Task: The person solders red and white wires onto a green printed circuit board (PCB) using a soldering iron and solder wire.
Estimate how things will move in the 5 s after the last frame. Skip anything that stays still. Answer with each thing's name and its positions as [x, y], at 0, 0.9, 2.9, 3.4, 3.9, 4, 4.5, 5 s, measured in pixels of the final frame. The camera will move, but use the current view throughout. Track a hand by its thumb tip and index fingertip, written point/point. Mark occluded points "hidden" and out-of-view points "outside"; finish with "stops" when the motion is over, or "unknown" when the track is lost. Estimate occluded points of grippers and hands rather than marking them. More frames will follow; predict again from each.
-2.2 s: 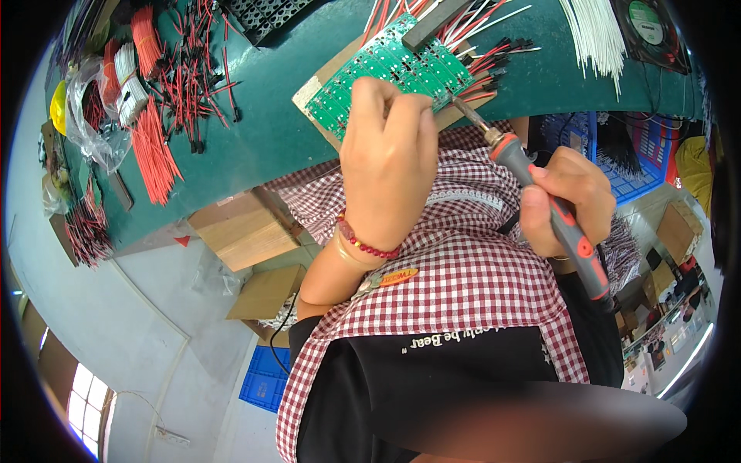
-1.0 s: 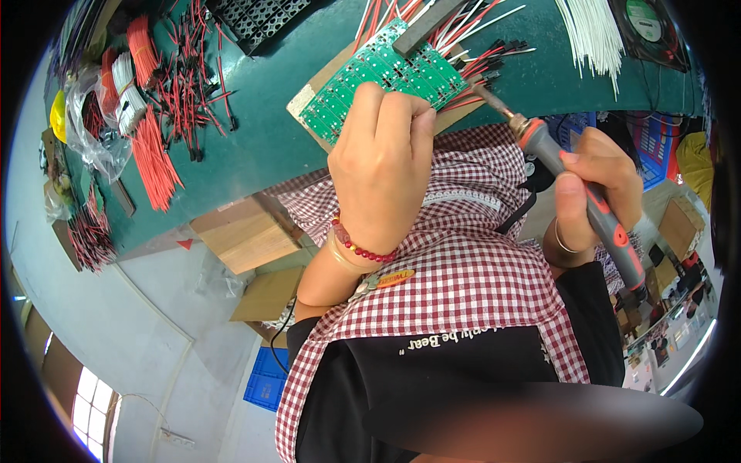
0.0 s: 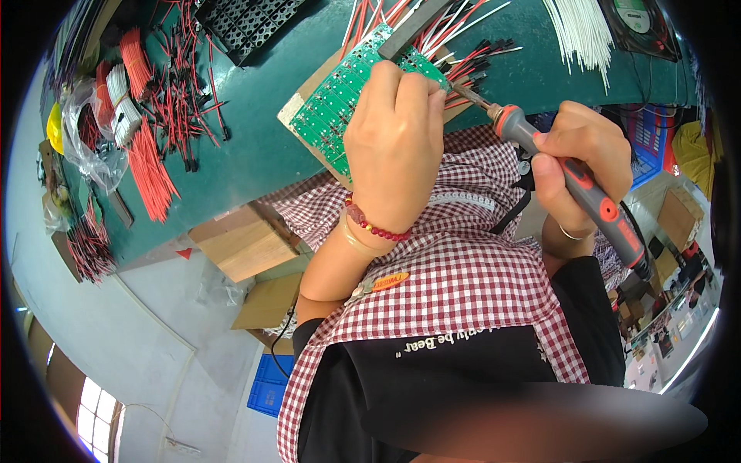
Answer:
gray and orange soldering iron: [558, 164] [543, 182] [559, 162] [591, 98] [493, 16] [469, 20] outside outside
green circuit board: [361, 93] [361, 93] [361, 93] [361, 93] [361, 93] [361, 93] [361, 93] [395, 110]
thin silver solder wire: [447, 93] [406, 134] hidden hidden hidden hidden hidden [191, 239]
long dark gray bar: [415, 25] [415, 25] [415, 25] [415, 25] [415, 25] outside outside outside
left hand: [432, 97]/[426, 98] [392, 148]/[382, 150] unknown
right hand: [537, 161]/[545, 143] [534, 179]/[543, 161] [569, 180]/[574, 143] [601, 166]/[581, 88] [476, 49]/[469, 31] [467, 54]/[451, 36] [440, 24]/outside outside

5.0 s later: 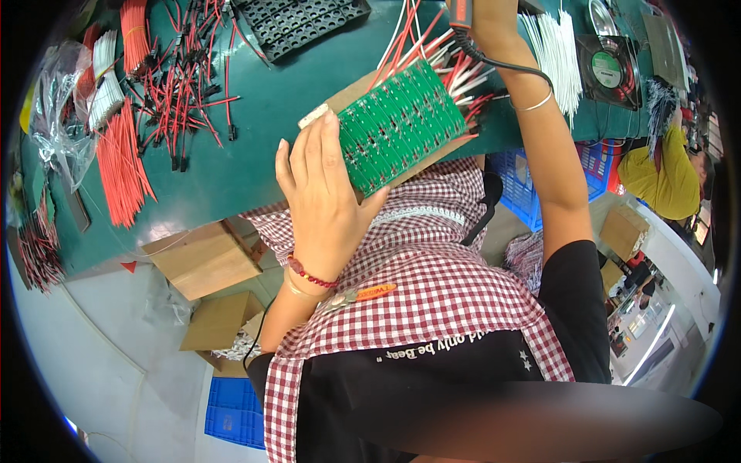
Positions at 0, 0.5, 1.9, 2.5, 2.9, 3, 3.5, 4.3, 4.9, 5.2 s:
gray and orange soldering iron: [461, 9] outside [445, 97] [511, 122] [504, 156] [501, 163] [499, 161] [501, 166] stops
green circuit board: [394, 128] [384, 144] [386, 146] [380, 132] [378, 129] [376, 125] [379, 125] [377, 119] stops
long dark gray bar: [493, 9] outside stops
left hand: [377, 190]/[334, 113] [360, 196]/[329, 114] [379, 168]/[361, 133] [372, 163]/[339, 122] [368, 157]/[351, 134] [366, 155]/[351, 136] [370, 154]/[355, 131] [365, 147]/[348, 116] [367, 145]/[344, 104] [364, 144]/[347, 112]
right hand: outside outside [413, 188]/[425, 118] [494, 223]/[479, 120] [515, 186]/[494, 151] [513, 184]/[490, 158] [517, 169]/[490, 156] [513, 176]/[489, 164] [523, 171]/[498, 163] [522, 176]/[498, 166]

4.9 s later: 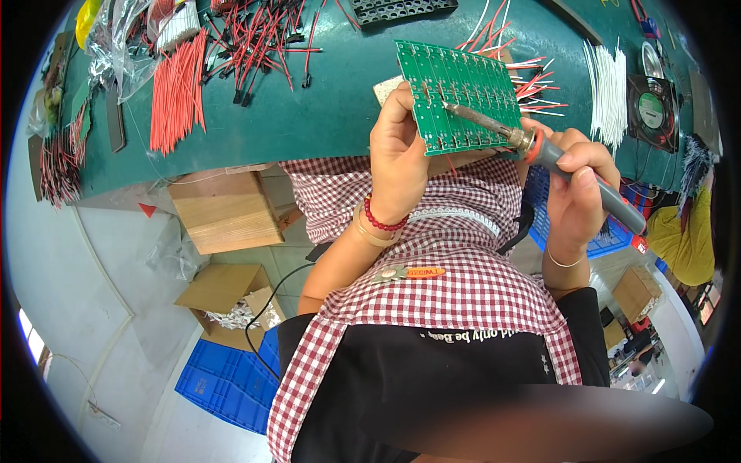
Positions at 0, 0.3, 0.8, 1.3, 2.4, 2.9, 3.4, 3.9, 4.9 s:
gray and orange soldering iron: [563, 163] [564, 168] [575, 168] [559, 169] [598, 139] [554, 135] [562, 120] [522, 119] [562, 131]
green circuit board: [460, 97] [459, 97] [461, 93] [460, 97] [459, 102] [450, 121] [447, 125] [451, 132] [488, 138]
single white wire: [479, 21] [479, 21] [479, 21] [479, 21] [479, 21] [479, 21] [479, 21] [479, 21] [448, 8]
left hand: [439, 123]/[426, 78] [437, 120]/[428, 87] [431, 118]/[423, 92] [426, 128]/[422, 83] [408, 124]/[416, 83] [385, 109]/[402, 79] [406, 115]/[414, 83] [419, 116]/[416, 72] outside
right hand: [581, 173]/[559, 163] [580, 177]/[559, 166] [593, 179]/[573, 168] [575, 178]/[554, 167] [625, 179]/[588, 125] [545, 173]/[535, 118] [507, 183]/[541, 122] [472, 184]/[509, 119] [489, 200]/[552, 142]

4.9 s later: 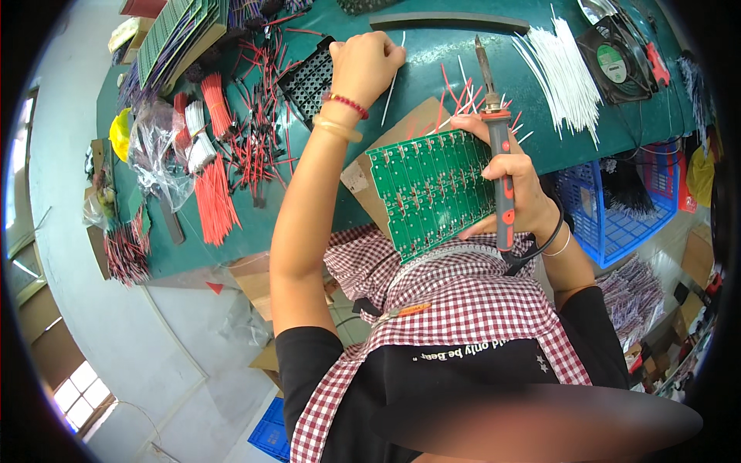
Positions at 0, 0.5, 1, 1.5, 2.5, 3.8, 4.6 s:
gray and orange soldering iron: [501, 154] [486, 136] [481, 149] [476, 153] [474, 157] stops
green circuit board: [434, 191] [414, 170] [409, 184] [404, 191] [406, 197] stops
single white wire: [394, 79] [389, 92] [382, 111] [407, 93] [453, 63] [452, 67] [452, 70]
left hand: [399, 52]/[388, 61] [375, 134]/[373, 122] [371, 107]/[377, 111] [392, 134]/[396, 143] [391, 138]/[395, 148] [392, 143]/[396, 156] [392, 141]/[392, 153]
right hand: [460, 237]/[485, 172] [446, 214]/[468, 149] [447, 219]/[463, 164] [448, 223]/[458, 170] [448, 228]/[457, 174] stops

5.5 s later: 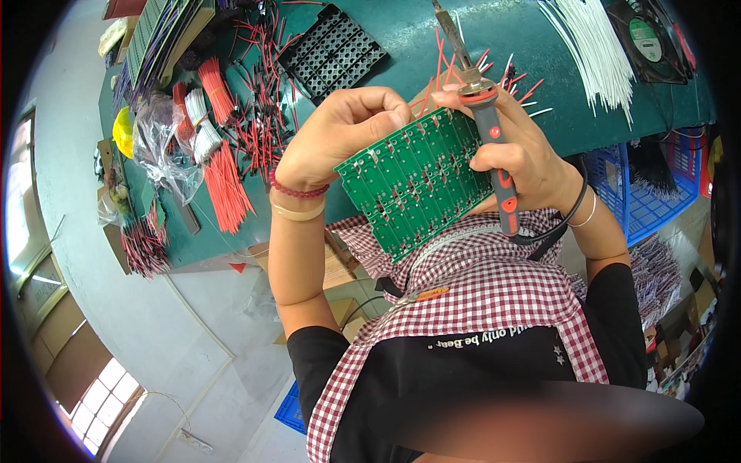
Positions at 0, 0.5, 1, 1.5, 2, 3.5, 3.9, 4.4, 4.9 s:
gray and orange soldering iron: [492, 134] [476, 141] [474, 139] [486, 136] [492, 136] [479, 205] [486, 201] [468, 218] [484, 197]
single white wire: [460, 35] [436, 57] [419, 69] [408, 84] [420, 84] [419, 90] [405, 88] stops
left hand: [404, 116]/[406, 129] [376, 129]/[397, 136] [370, 154]/[396, 143] [391, 150]/[409, 145] [412, 135]/[412, 128] [384, 154]/[400, 145] [392, 151]/[409, 140] [394, 145]/[410, 132] [277, 109]/[284, 95]
right hand: [467, 208]/[476, 157] [462, 209]/[463, 158] [463, 211]/[456, 157] [476, 217]/[467, 157] [478, 215]/[476, 158] [473, 231]/[461, 200] [487, 215]/[469, 188] [472, 221]/[442, 205] [483, 204]/[462, 177]

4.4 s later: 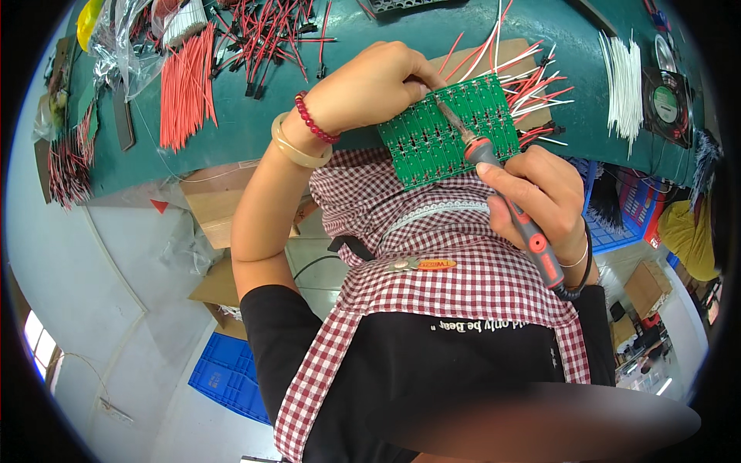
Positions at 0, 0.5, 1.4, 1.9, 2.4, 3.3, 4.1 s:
gray and orange soldering iron: [504, 190] [535, 173] [571, 161] [548, 157] [536, 156] [531, 159] [622, 151]
thin silver solder wire: [188, 179] [188, 179] [144, 145] [279, 46] [327, 42] [327, 45] outside
left hand: [419, 90]/[439, 83] outside [204, 13]/[206, 12] [385, 101]/[391, 76] [416, 100]/[424, 72] [411, 95]/[422, 66] outside
right hand: [499, 195]/[487, 168] [526, 180]/[522, 146] [568, 170]/[562, 134] [544, 167]/[535, 135] [529, 162]/[519, 136] [523, 166]/[513, 137] [637, 179]/[617, 129]

